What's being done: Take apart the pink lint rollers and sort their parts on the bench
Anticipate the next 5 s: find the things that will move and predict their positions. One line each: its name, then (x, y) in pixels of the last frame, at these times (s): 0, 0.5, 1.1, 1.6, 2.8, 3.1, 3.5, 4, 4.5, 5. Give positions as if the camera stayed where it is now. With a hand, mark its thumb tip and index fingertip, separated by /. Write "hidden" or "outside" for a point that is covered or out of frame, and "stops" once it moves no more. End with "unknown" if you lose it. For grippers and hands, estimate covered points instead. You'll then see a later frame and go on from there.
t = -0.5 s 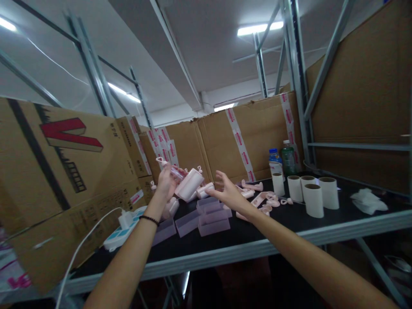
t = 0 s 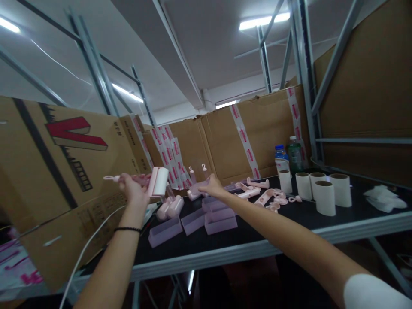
pink lint roller frame: (153, 181) (170, 192) (226, 188) (256, 206) hidden hidden (260, 205) (289, 201) (312, 221) (296, 246)
white lint roll: (161, 181) (177, 195) (224, 202) hidden (269, 235) (259, 237) (236, 196) (241, 210) (249, 204) (248, 215)
clear purple roller handle: (136, 180) (154, 184) (236, 168) hidden hidden hidden (270, 222) (316, 229) (309, 243) (288, 266)
pink heart-shaped handle cap: (112, 179) (132, 177) (245, 145) hidden hidden hidden (281, 234) (294, 246) (310, 260) hidden
left hand: (125, 171)/(133, 175) (146, 175)/(154, 180) (220, 186)/(215, 184) (273, 228)/(271, 216) (285, 236)/(262, 208) (273, 227)/(263, 209) (259, 194)/(245, 191) (242, 196)/(237, 192) (257, 205)/(243, 191) (291, 265)/(278, 231)
right hand: (199, 190)/(205, 180) (185, 174)/(183, 177) (238, 189)/(235, 192) (262, 211)/(265, 221) (249, 202)/(272, 219) (247, 202)/(271, 220) (243, 178)/(257, 191) (295, 181)/(315, 207) (331, 188)/(357, 225) (328, 205)/(353, 248)

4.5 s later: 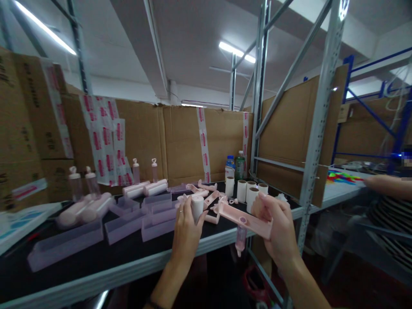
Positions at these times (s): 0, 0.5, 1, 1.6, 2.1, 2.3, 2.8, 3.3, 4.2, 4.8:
pink lint roller frame: (245, 221) (234, 241) (206, 278) (198, 263) (197, 263) (196, 278) (192, 282) (192, 282) (219, 187) hidden
white lint roll: (198, 208) (197, 217) stops
clear purple roller handle: (241, 238) (224, 261) hidden hidden hidden hidden hidden hidden (143, 229) (175, 207)
pink heart-shaped handle cap: (239, 252) hidden hidden hidden hidden hidden hidden hidden hidden (199, 199)
left hand: (205, 209)/(194, 195) (225, 259)/(220, 231) (214, 297)/(214, 281) (194, 262)/(200, 244) (193, 278)/(202, 254) (205, 302)/(203, 279) (201, 307)/(192, 288) outside/(195, 288) (154, 227)/(150, 222) (171, 208)/(164, 208)
right hand: (260, 193)/(271, 220) (258, 204)/(267, 236) (224, 306)/(209, 263) (227, 230)/(225, 206) (201, 278)/(197, 267) (204, 301)/(201, 290) (202, 308)/(193, 285) (199, 302)/(195, 284) (223, 194)/(226, 184) (203, 184)/(191, 197)

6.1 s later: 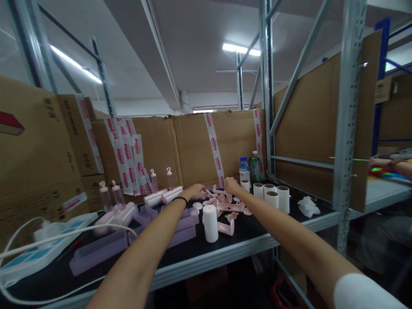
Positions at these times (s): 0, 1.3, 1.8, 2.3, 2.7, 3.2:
white lint roll: (210, 223) (210, 187) (214, 184) (211, 185) (155, 183) (226, 223)
left hand: (211, 190)/(209, 188) (200, 180)/(196, 184) unknown

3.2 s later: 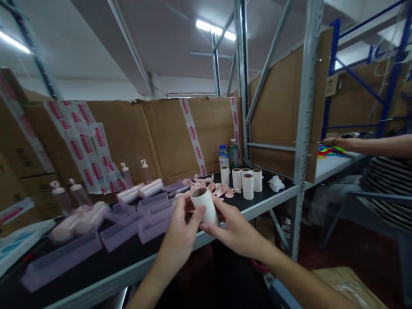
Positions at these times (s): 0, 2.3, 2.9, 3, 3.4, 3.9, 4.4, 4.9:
white lint roll: (205, 209) (264, 187) stops
pink lint roller frame: (89, 217) (15, 181) outside outside hidden outside (149, 256) (157, 242)
translucent purple roller cover: (93, 220) (53, 185) (164, 251) (130, 276) (78, 267) (75, 265) (72, 263) (69, 261)
white lint roll: hidden (56, 186) outside outside outside outside (140, 281) (147, 266)
clear purple roller handle: (81, 198) outside hidden hidden hidden hidden (156, 226) hidden
pink heart-shaped handle cap: (75, 185) outside hidden hidden hidden hidden (156, 202) hidden
left hand: (203, 203)/(199, 197) outside unknown
right hand: (200, 229)/(198, 201) (213, 230)/(209, 214) (160, 245)/(172, 229) (130, 269)/(147, 243) (67, 290)/(80, 262) (53, 271)/(46, 266) (145, 266)/(147, 257) (175, 269)/(173, 265)

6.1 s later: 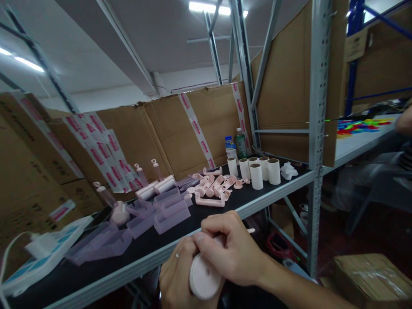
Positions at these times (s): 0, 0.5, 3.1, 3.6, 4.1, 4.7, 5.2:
pink lint roller frame: hidden (211, 221) hidden (209, 176) (224, 193) (234, 204) (228, 228)
white lint roll: (205, 276) (133, 250) (190, 170) (122, 175) outside (29, 268) (28, 279)
clear purple roller handle: hidden hidden hidden hidden (231, 213) (239, 231) (226, 256)
pink heart-shaped handle cap: hidden hidden hidden hidden (240, 237) (244, 255) (225, 278)
left hand: (219, 256)/(210, 245) (130, 232)/(146, 222) (182, 161)/(185, 161) (127, 160)/(124, 159) (29, 274)/outside (68, 253)/(19, 258) unknown
right hand: (196, 239)/(221, 254) (211, 203)/(228, 220) unknown

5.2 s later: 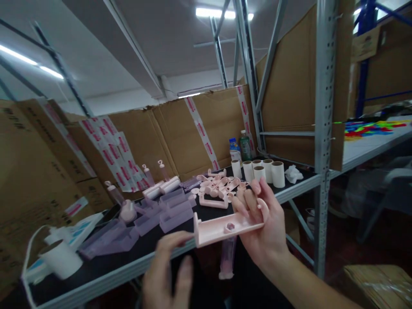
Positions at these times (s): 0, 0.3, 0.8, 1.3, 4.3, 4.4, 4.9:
pink lint roller frame: (229, 227) (199, 259) (190, 284) (213, 185) hidden hidden hidden
clear purple roller handle: (227, 254) (210, 250) (187, 245) (169, 241) hidden hidden hidden
pink heart-shaped handle cap: (226, 275) (216, 270) (199, 261) (183, 253) hidden hidden (243, 191)
pink lint roller with heart loop: (127, 209) (127, 209) (127, 209) (127, 209) (97, 172) (126, 188) (190, 230)
translucent purple roller cover: (128, 214) (128, 214) (128, 214) (128, 214) (111, 172) (140, 188) (204, 231)
right hand: (260, 177)/(257, 197) (234, 213)/(224, 231) (200, 307)/(186, 278) (223, 186)/(225, 181) (244, 180)/(239, 178) (225, 192)/(222, 181) (198, 219)/(204, 196)

